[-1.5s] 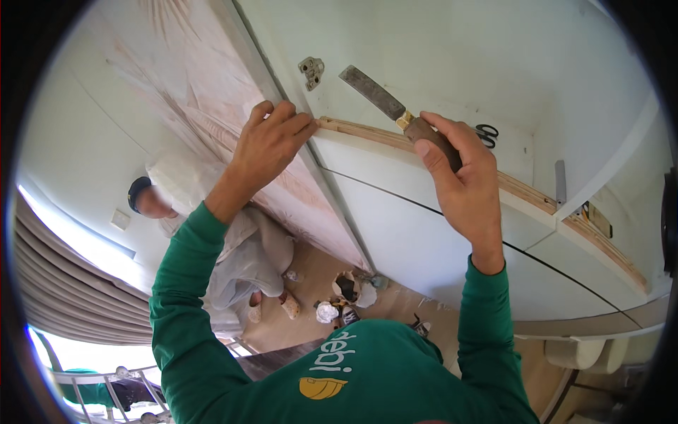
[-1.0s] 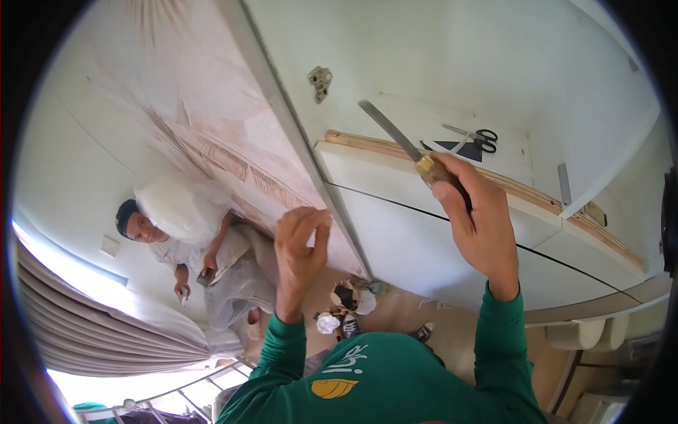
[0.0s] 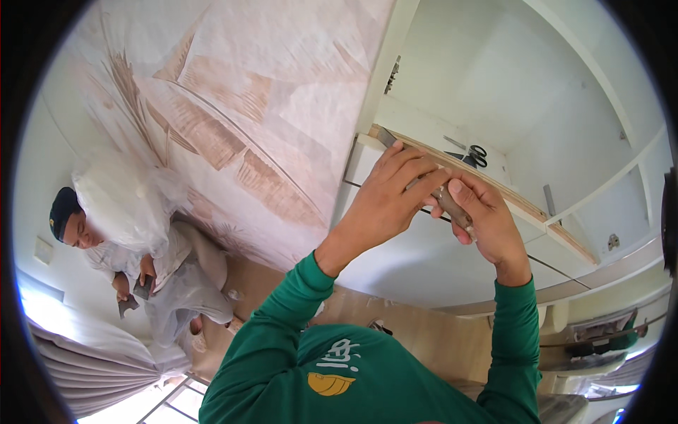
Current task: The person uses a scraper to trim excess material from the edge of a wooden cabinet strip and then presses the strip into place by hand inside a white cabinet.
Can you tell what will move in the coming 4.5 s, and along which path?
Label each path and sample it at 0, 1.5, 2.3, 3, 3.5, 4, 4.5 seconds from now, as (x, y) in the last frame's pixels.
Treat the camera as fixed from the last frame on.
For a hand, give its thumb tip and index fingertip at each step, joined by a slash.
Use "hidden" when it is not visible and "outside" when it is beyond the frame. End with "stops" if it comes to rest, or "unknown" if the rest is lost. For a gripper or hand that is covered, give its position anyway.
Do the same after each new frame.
wooden-handled scraper knife: (426, 176) (424, 181) (415, 170) (415, 168) (489, 135) (495, 137) (504, 135)
left hand: (428, 199)/(448, 171) (418, 196)/(434, 186) (409, 179)/(417, 170) (371, 163)/(387, 156) (332, 135)/(354, 120) (321, 134)/(337, 125) (334, 211)/(330, 199)
right hand: (453, 179)/(432, 180) (442, 212)/(437, 173) (437, 195)/(427, 161) (437, 192)/(430, 159) (496, 159)/(494, 132) (495, 166)/(496, 139) (502, 167)/(501, 140)

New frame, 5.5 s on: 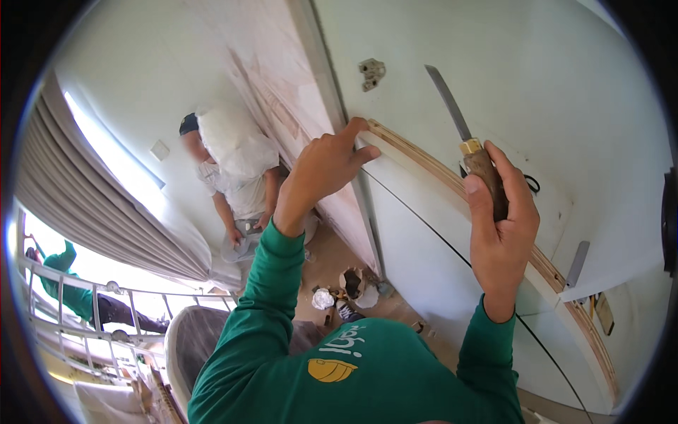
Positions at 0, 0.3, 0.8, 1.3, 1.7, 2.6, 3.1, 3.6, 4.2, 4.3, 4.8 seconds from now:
wooden-handled scraper knife: (469, 144) (474, 142) (500, 130) (537, 123) (514, 134) (502, 133) stops
left hand: (377, 149)/(362, 128) (383, 149)/(362, 139) (430, 138)/(421, 131) (434, 134)/(421, 150) (429, 135)/(418, 149) (423, 130)/(416, 143) stops
right hand: (473, 177)/(487, 147) (475, 175)/(490, 145) (486, 163)/(502, 143) (522, 153)/(539, 141) (506, 167)/(523, 152) (497, 169)/(510, 159) (497, 170)/(510, 160) (501, 170)/(513, 158) stops

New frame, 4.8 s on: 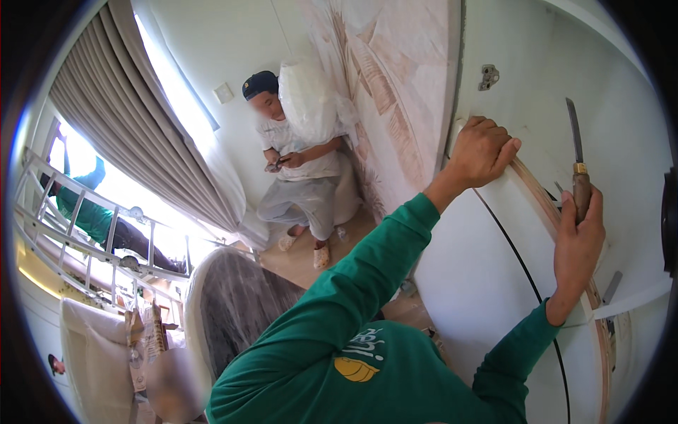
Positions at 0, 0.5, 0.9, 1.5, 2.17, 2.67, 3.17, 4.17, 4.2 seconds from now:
wooden-handled scraper knife: (579, 165) (580, 171) (582, 173) (605, 181) (605, 181) (597, 178) stops
left hand: (515, 141)/(502, 154) (513, 144)/(501, 157) (517, 146)/(504, 159) (527, 160)/(513, 165) (521, 175)/(521, 161) (464, 157)/(459, 127) (468, 157)/(471, 127) (470, 154)/(483, 135) (471, 157)/(485, 137)
right hand: (572, 193)/(580, 185) (571, 198)/(583, 188) (571, 199)/(583, 192) (591, 202)/(598, 203) (594, 203)/(597, 202) (586, 197)/(591, 206) stops

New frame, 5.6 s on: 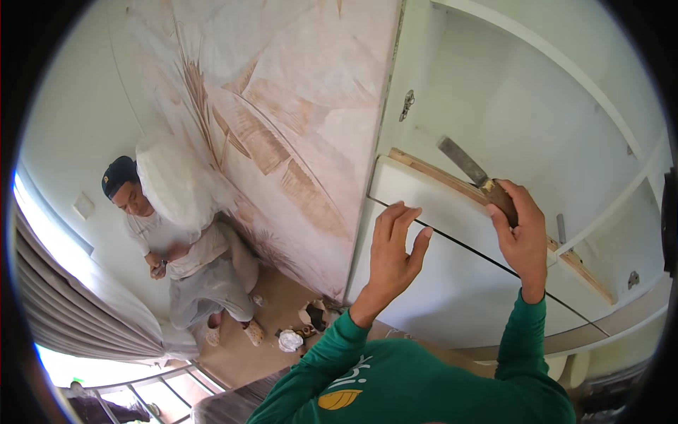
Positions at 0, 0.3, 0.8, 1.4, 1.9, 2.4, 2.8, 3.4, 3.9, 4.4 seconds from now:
wooden-handled scraper knife: (482, 181) (460, 180) (454, 207) (446, 191) (447, 188) (445, 187) (438, 182) (438, 180) (469, 156) (502, 160)
left hand: (429, 231)/(418, 208) (435, 214)/(417, 189) (432, 217)/(422, 199) (424, 176)/(433, 195) (426, 175)/(434, 190) (421, 176)/(432, 190) (418, 173)/(429, 188) (418, 172)/(428, 188) (412, 180)/(405, 180) (429, 177)/(414, 163)
right hand: (493, 205)/(499, 179) (479, 204)/(468, 176) (470, 219)/(462, 195) (461, 200)/(452, 183) (463, 195)/(453, 177) (459, 194)/(449, 177) (456, 190)/(446, 172) (454, 188)/(444, 171) (484, 169)/(471, 153) (515, 172)/(506, 158)

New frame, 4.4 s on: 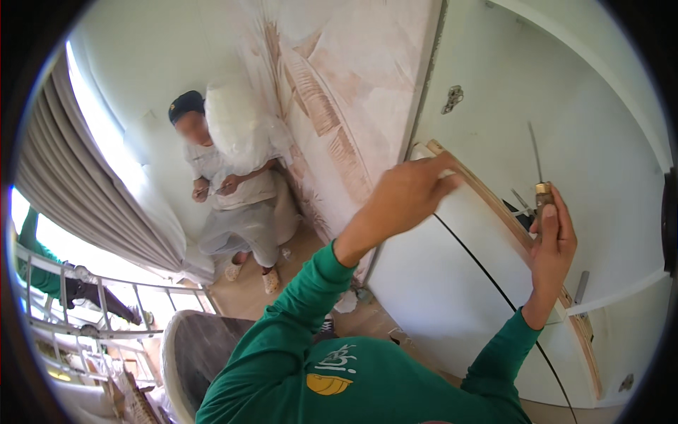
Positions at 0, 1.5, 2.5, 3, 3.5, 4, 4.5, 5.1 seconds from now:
wooden-handled scraper knife: (541, 185) (532, 178) (530, 191) (537, 193) (531, 183) (529, 174) (528, 174) (542, 184)
left hand: (457, 177)/(448, 159) (495, 172)/(468, 183) (491, 176)/(467, 189) (491, 181)/(469, 190) (491, 172)/(469, 185) (488, 164)/(464, 175) (487, 166)/(470, 174) (496, 181)/(476, 188)
right hand: (550, 202)/(548, 185) (524, 206)/(533, 198) (526, 218)/(537, 199) (528, 216)/(542, 199) (524, 210)/(539, 195) (518, 201)/(533, 193) (519, 202)/(534, 193) (532, 209)/(547, 197)

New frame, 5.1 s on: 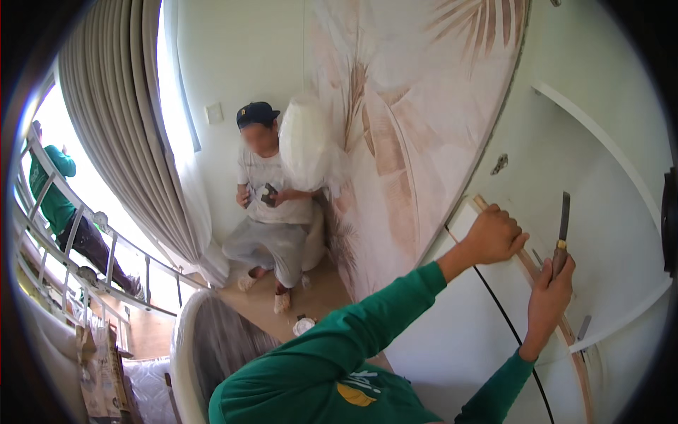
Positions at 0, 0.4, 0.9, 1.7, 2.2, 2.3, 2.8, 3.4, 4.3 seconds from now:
wooden-handled scraper knife: (561, 242) (566, 251) (572, 245) (558, 245) (544, 260) (538, 261) (526, 261) stops
left hand: (525, 238)/(508, 243) (524, 247)/(510, 248) (473, 252)/(484, 231) (479, 249)/(481, 222) (495, 284)/(502, 263) (497, 282)/(502, 260) (492, 251)/(472, 213) (493, 258)/(472, 215) (496, 259)/(470, 215)
right hand: (552, 262)/(564, 254) (554, 266)/(567, 260) (558, 260)/(572, 257) (547, 263)/(561, 257) (547, 290)/(550, 258) (542, 290)/(543, 258) (531, 294)/(526, 260) (533, 298)/(527, 261) (528, 293)/(526, 257)

